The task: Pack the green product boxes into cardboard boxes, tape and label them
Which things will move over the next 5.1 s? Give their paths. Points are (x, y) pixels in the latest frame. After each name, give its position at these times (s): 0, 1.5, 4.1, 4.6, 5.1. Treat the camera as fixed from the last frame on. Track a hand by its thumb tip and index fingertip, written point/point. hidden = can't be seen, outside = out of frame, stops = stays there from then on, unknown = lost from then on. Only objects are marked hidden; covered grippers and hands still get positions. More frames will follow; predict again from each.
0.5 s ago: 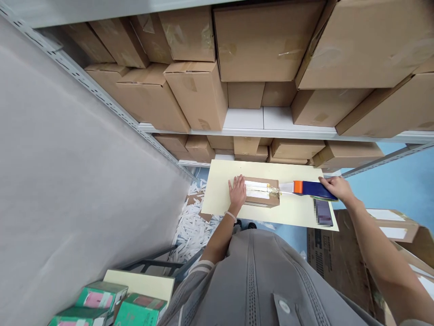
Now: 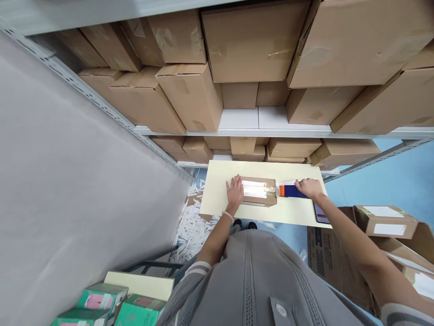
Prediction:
small cardboard box: (256, 191) (239, 190) (245, 186) (241, 184) (241, 183)
orange and blue tape dispenser: (292, 191) (272, 195) hidden (264, 187) (267, 206)
left hand: (242, 186)/(242, 176) (220, 182)/(220, 185) (233, 210)/(245, 190) (248, 210)/(254, 191) unknown
right hand: (296, 181)/(301, 188) (276, 183)/(274, 190) unknown

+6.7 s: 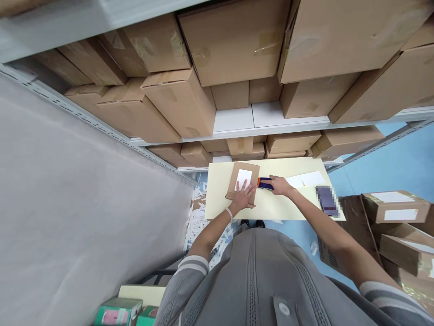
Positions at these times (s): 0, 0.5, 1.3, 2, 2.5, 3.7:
orange and blue tape dispenser: (267, 184) (269, 191) (273, 201) (271, 193) (275, 197) (288, 196)
right hand: (272, 192)/(262, 182) (266, 188)/(267, 189) (278, 203)/(271, 191) (271, 193)/(269, 195) (276, 197)/(271, 187) (294, 210)/(282, 198)

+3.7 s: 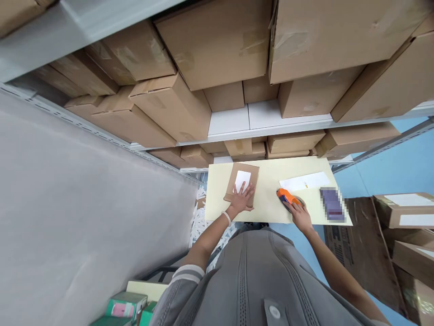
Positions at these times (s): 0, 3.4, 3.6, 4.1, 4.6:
small cardboard box: (241, 185) (247, 189) (246, 191) (253, 184) (249, 180)
left hand: (253, 210)/(255, 189) (220, 188)/(233, 182) (217, 187)/(229, 180) (226, 187)/(232, 183) (230, 188)/(234, 187)
right hand: (293, 214)/(281, 201) (261, 185)/(257, 183) (256, 184)/(253, 181) (268, 181)/(265, 180) (257, 184)/(260, 174)

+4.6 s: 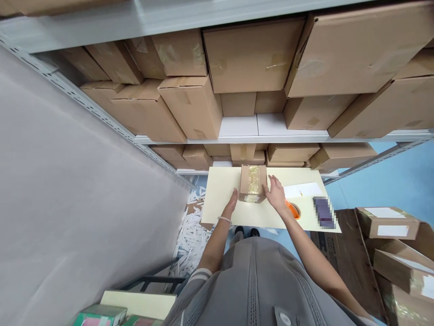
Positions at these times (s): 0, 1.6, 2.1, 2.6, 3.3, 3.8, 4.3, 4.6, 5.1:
small cardboard box: (253, 183) (248, 190) stops
white shipping label: (293, 191) (293, 191) (293, 191) (293, 191) (293, 191) (300, 186) (299, 187) (298, 188) (290, 183)
left hand: (235, 188)/(238, 189) (230, 194)/(230, 194) (231, 198)/(231, 194) (228, 200)/(226, 195) (286, 189)/(284, 178) (301, 191)/(296, 182) unknown

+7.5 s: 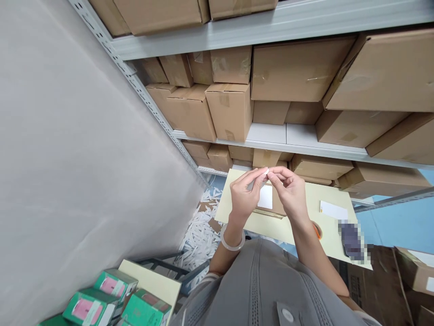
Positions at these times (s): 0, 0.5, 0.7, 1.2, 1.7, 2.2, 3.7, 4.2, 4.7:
white shipping label: (266, 172) (268, 174) (269, 175) (267, 177) (263, 178) (225, 172) (141, 230) (175, 194) (238, 162)
label backing paper: hidden hidden hidden hidden (273, 172) (248, 171) (187, 181) hidden hidden
left hand: (264, 176)/(270, 170) (265, 179)/(270, 174) (265, 179)/(270, 174) (264, 181)/(270, 176) (258, 177)/(260, 178) (209, 174)/(214, 177) (117, 253)/(125, 251) (170, 203)/(174, 199) (229, 181)/(225, 172)
right hand: (270, 174)/(265, 174) (271, 177)/(267, 180) (271, 178)/(267, 180) (270, 180)/(267, 182) (269, 183)/(267, 184) (263, 178)/(262, 180) (187, 183)/(194, 186) (184, 192)/(178, 186) (251, 162)/(249, 159)

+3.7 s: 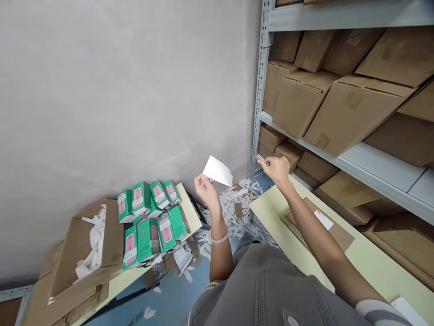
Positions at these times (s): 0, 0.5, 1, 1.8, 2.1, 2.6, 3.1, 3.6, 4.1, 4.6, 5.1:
white shipping label: (218, 171) (258, 162) (338, 170) (406, 229) (379, 221) (351, 218) (328, 224) stops
left hand: (202, 174)/(204, 177) (252, 166)/(254, 165) (314, 182)/(314, 172) (376, 213)/(378, 207) (357, 210)/(359, 204) (338, 208)/(340, 202) (320, 217)/(322, 213) (315, 218)/(319, 215) (313, 216)/(319, 214) (321, 218)/(320, 215) (322, 233)/(332, 222)
right hand: (260, 160)/(262, 167) (274, 164)/(266, 157) (361, 180)/(356, 175) outside (409, 239)/(407, 236) (382, 235)/(382, 236) (346, 237)/(349, 234) (342, 238)/(344, 234) (342, 237)/(343, 232) (345, 238)/(351, 241) (321, 223)/(324, 216)

